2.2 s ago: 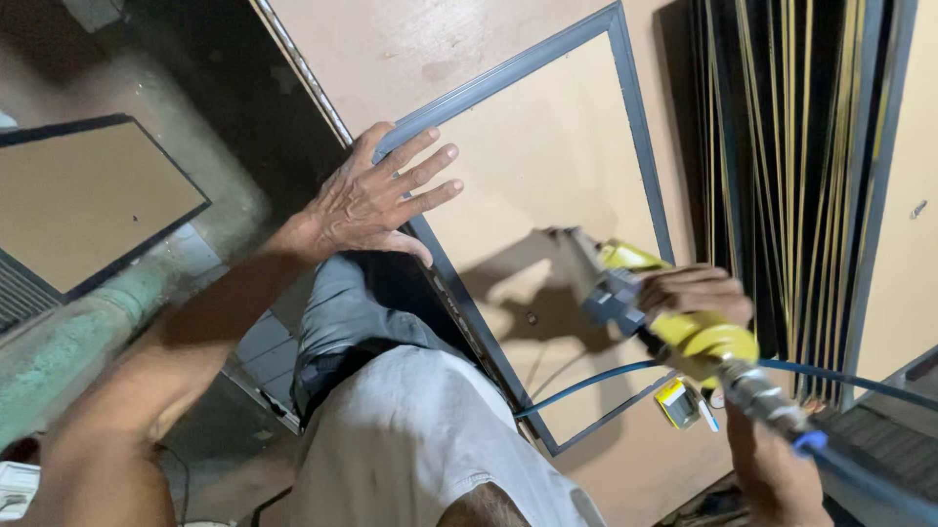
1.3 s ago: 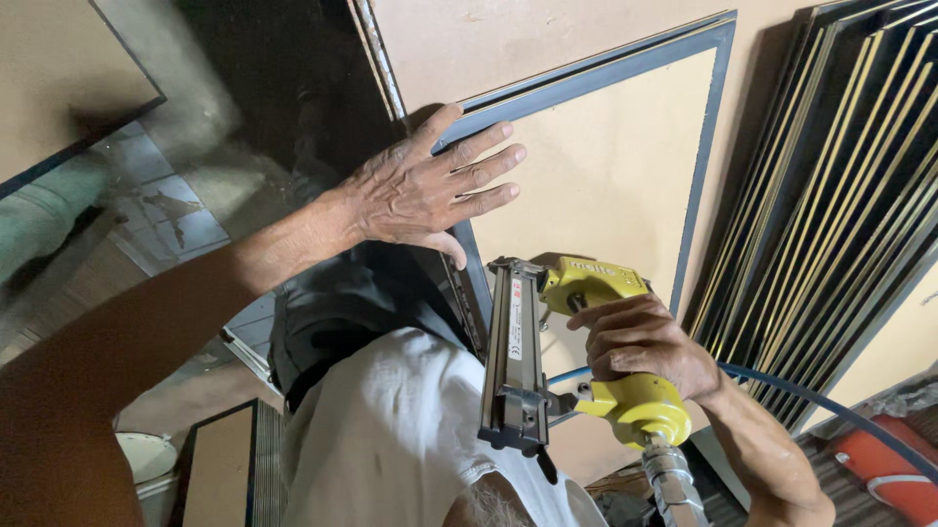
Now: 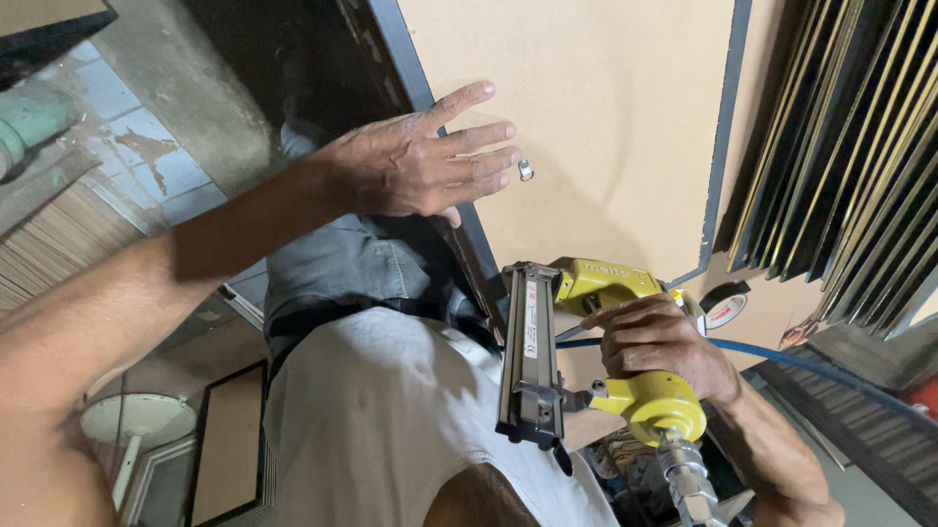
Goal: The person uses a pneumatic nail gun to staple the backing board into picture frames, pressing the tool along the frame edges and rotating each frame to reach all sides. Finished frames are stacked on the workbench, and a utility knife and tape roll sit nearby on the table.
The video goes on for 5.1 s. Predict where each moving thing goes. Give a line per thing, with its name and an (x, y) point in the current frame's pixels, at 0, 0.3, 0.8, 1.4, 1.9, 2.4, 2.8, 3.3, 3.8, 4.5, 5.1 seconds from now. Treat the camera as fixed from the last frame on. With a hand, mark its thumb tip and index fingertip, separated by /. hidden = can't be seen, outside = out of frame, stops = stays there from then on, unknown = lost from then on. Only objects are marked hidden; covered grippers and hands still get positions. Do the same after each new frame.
yellow pneumatic nail gun: (601, 348) (604, 348) (681, 460) outside outside (552, 404) (592, 309) (596, 310) (626, 278) (680, 256) (612, 321)
black picture frame with tan backing: (564, 124) (564, 124) (682, 75) outside outside outside stops
left hand: (454, 224)/(503, 177) (460, 179)/(468, 168) (778, 162)/(721, 134) unknown
right hand: (614, 408)/(615, 379) (608, 394)/(614, 376) (658, 475)/(649, 477) outside outside (549, 414)/(559, 418) (598, 277)/(608, 288) (606, 285)/(613, 296) (635, 242)/(640, 260) (702, 220)/(699, 241) (607, 300)/(622, 298)

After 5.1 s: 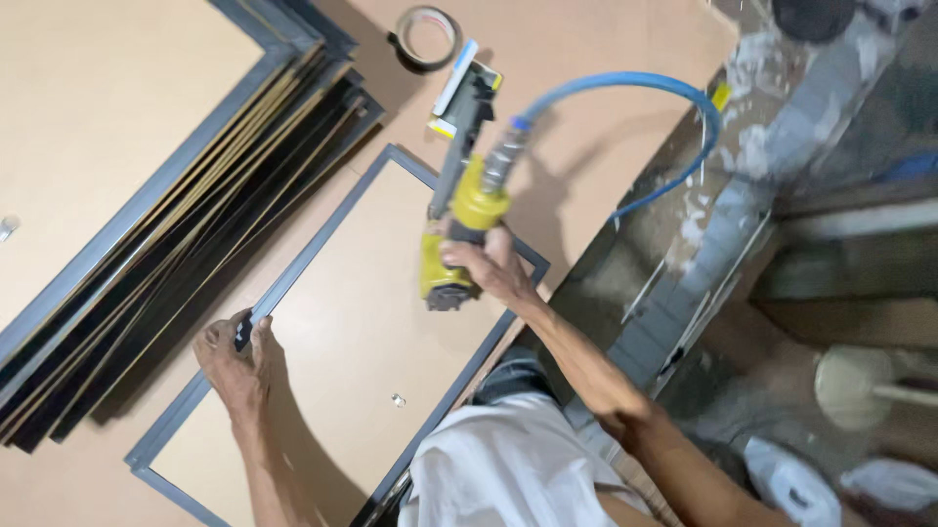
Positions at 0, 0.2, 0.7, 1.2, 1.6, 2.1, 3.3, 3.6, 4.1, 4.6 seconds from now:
yellow pneumatic nail gun: (466, 220) (499, 210) (434, 207) (423, 209) (399, 254) (302, 341) (177, 386) (163, 381) (159, 373) (178, 384)
left hand: (276, 307)/(249, 301) (277, 295)/(262, 293) (320, 297)/(298, 306) (330, 296)/(310, 308) (314, 298)/(295, 301) (257, 353)/(238, 356) (302, 508)/(273, 517) (313, 511)/(270, 519) outside (354, 521)/outside
right hand: (448, 249)/(443, 224) (503, 203)/(515, 188) (437, 215)/(441, 199) (425, 212)/(429, 204) (409, 265)/(414, 260) (315, 350)/(315, 342) (209, 389)/(199, 379) (198, 382)/(181, 375) (188, 368)/(177, 365) (204, 376)/(194, 371)

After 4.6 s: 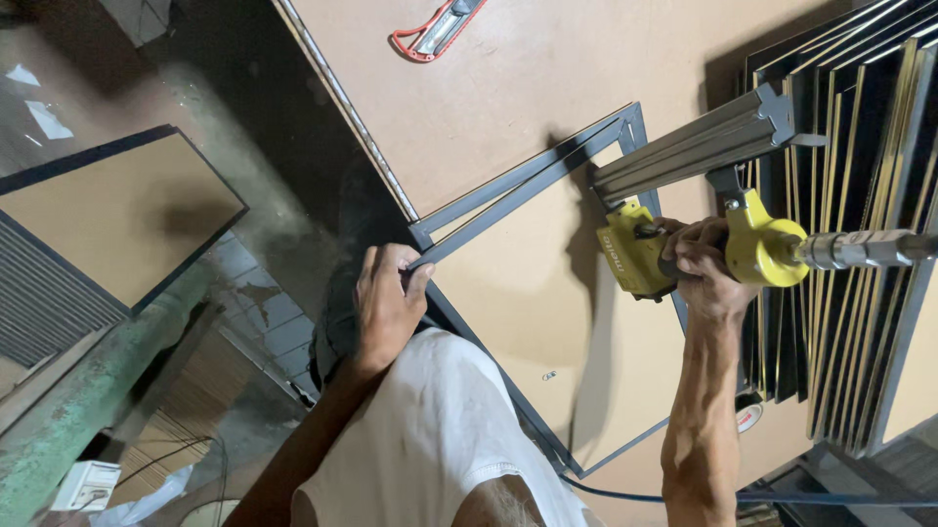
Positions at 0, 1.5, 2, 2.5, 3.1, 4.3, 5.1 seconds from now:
yellow pneumatic nail gun: (689, 220) (597, 260) (572, 250) (586, 291) (695, 228) (629, 242) (766, 288)
black picture frame with tan backing: (557, 300) (574, 295) (578, 301) (583, 300) (587, 298) (589, 303) (588, 284)
left hand: (428, 264)/(412, 253) (468, 231)/(412, 213) (475, 228)/(411, 188) (470, 223)/(451, 186) (513, 187)/(511, 167) (509, 198)/(504, 173) (483, 315)/(514, 258)
right hand: (686, 255)/(698, 255) (582, 294)/(607, 298) (580, 277)/(584, 261) (576, 329)/(597, 314) (686, 254)/(699, 269) (623, 278)/(642, 286) (772, 289)/(776, 290)

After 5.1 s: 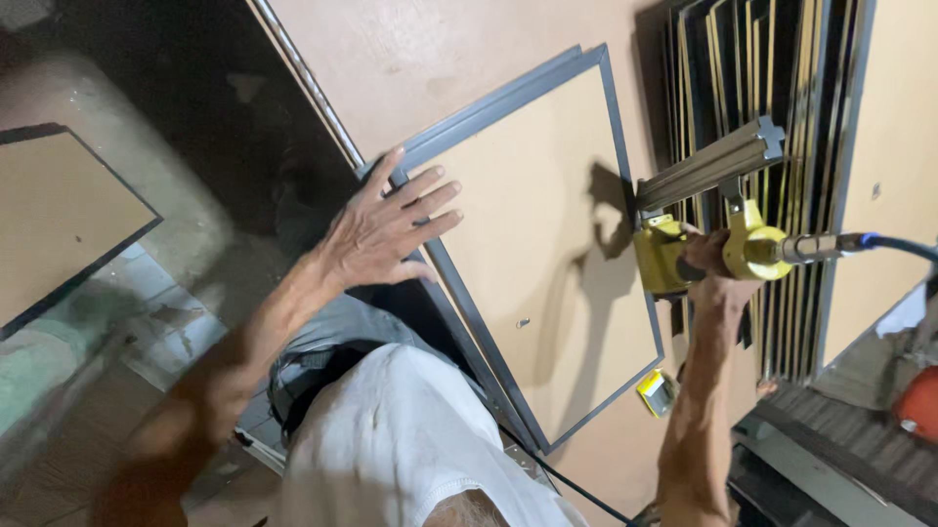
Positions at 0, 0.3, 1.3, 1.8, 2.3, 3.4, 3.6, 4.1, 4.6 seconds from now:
yellow pneumatic nail gun: (703, 227) (701, 244) (572, 340) (574, 341) (571, 347) (604, 333) (596, 352) (572, 351) (579, 347)
black picture frame with tan backing: (535, 242) (535, 242) (535, 242) (542, 227) (552, 287) (553, 277) (554, 267) stops
left hand: (438, 277)/(466, 209) (449, 280)/(493, 208) (445, 289)/(472, 244) (447, 245)/(402, 154) (419, 277)/(410, 264) (443, 220)/(416, 206) (456, 239)/(438, 202) (449, 277)/(466, 272) (451, 275)/(470, 273)
right hand: (708, 228)/(713, 227) (697, 248)/(715, 241) (590, 386)/(584, 364) (576, 372)/(583, 358) (564, 373)/(582, 372) (581, 356)/(605, 360) (586, 376)/(605, 367) (595, 392)/(591, 375) (597, 393)/(596, 375)

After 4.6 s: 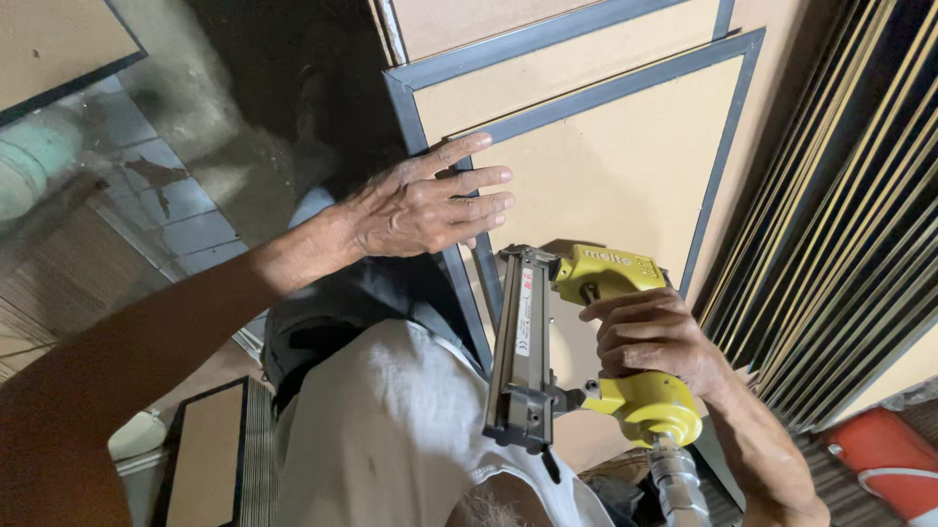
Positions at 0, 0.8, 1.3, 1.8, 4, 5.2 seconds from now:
yellow pneumatic nail gun: (594, 340) (589, 421) (578, 449) (605, 451) outside (561, 407)
black picture frame with tan backing: (601, 227) (601, 227) (601, 227) (573, 277) outside hidden
left hand: (469, 216)/(492, 221) (461, 244)/(478, 232) (500, 338)/(516, 333) (474, 330)/(486, 312) outside (512, 353)/(532, 331)
right hand: (599, 395)/(604, 376) (581, 444)/(590, 441) (587, 492)/(590, 472) (600, 479)/(614, 475) outside (575, 389)/(576, 396)

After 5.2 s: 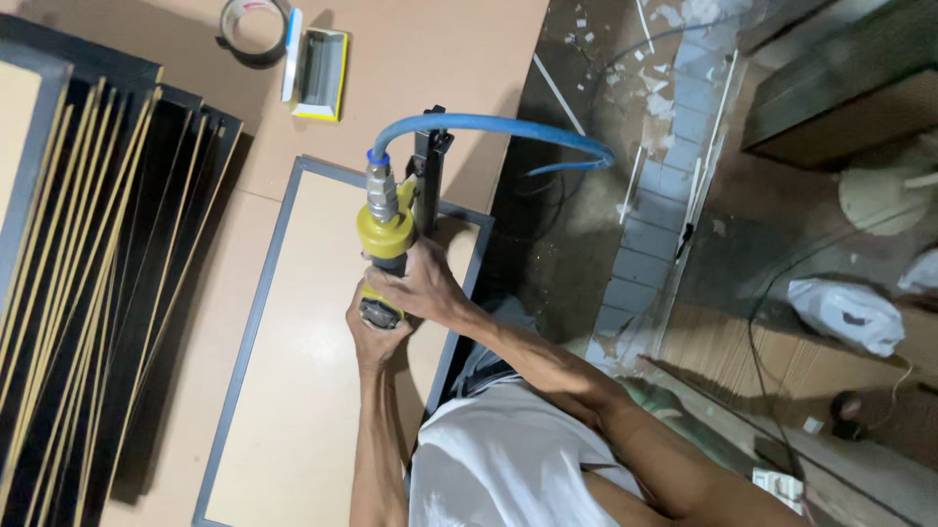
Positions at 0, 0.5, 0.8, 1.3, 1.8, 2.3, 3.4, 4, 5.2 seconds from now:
yellow pneumatic nail gun: (396, 234) (398, 237) (366, 245) (296, 211) (364, 212) (362, 171) (338, 152) (316, 186) (292, 342)
black picture frame with tan backing: (337, 366) (337, 366) (337, 366) (337, 366) (337, 366) (343, 396) (354, 403) (359, 396) (312, 434)
left hand: (412, 316)/(393, 274) (402, 321)/(378, 278) (389, 318)/(361, 292) (327, 290)/(299, 258) (285, 334)/(248, 323) (273, 351)/(262, 368) (280, 343)/(272, 360) (288, 334)/(279, 353) (243, 461)/(224, 474)
right hand: (370, 271)/(374, 244) (371, 283)/(375, 256) (343, 290)/(353, 258) (271, 254)/(277, 221) (350, 249)/(342, 222) (373, 176)/(380, 170) (353, 155)/(352, 146) (329, 188)/(329, 180) (309, 344)/(301, 338)

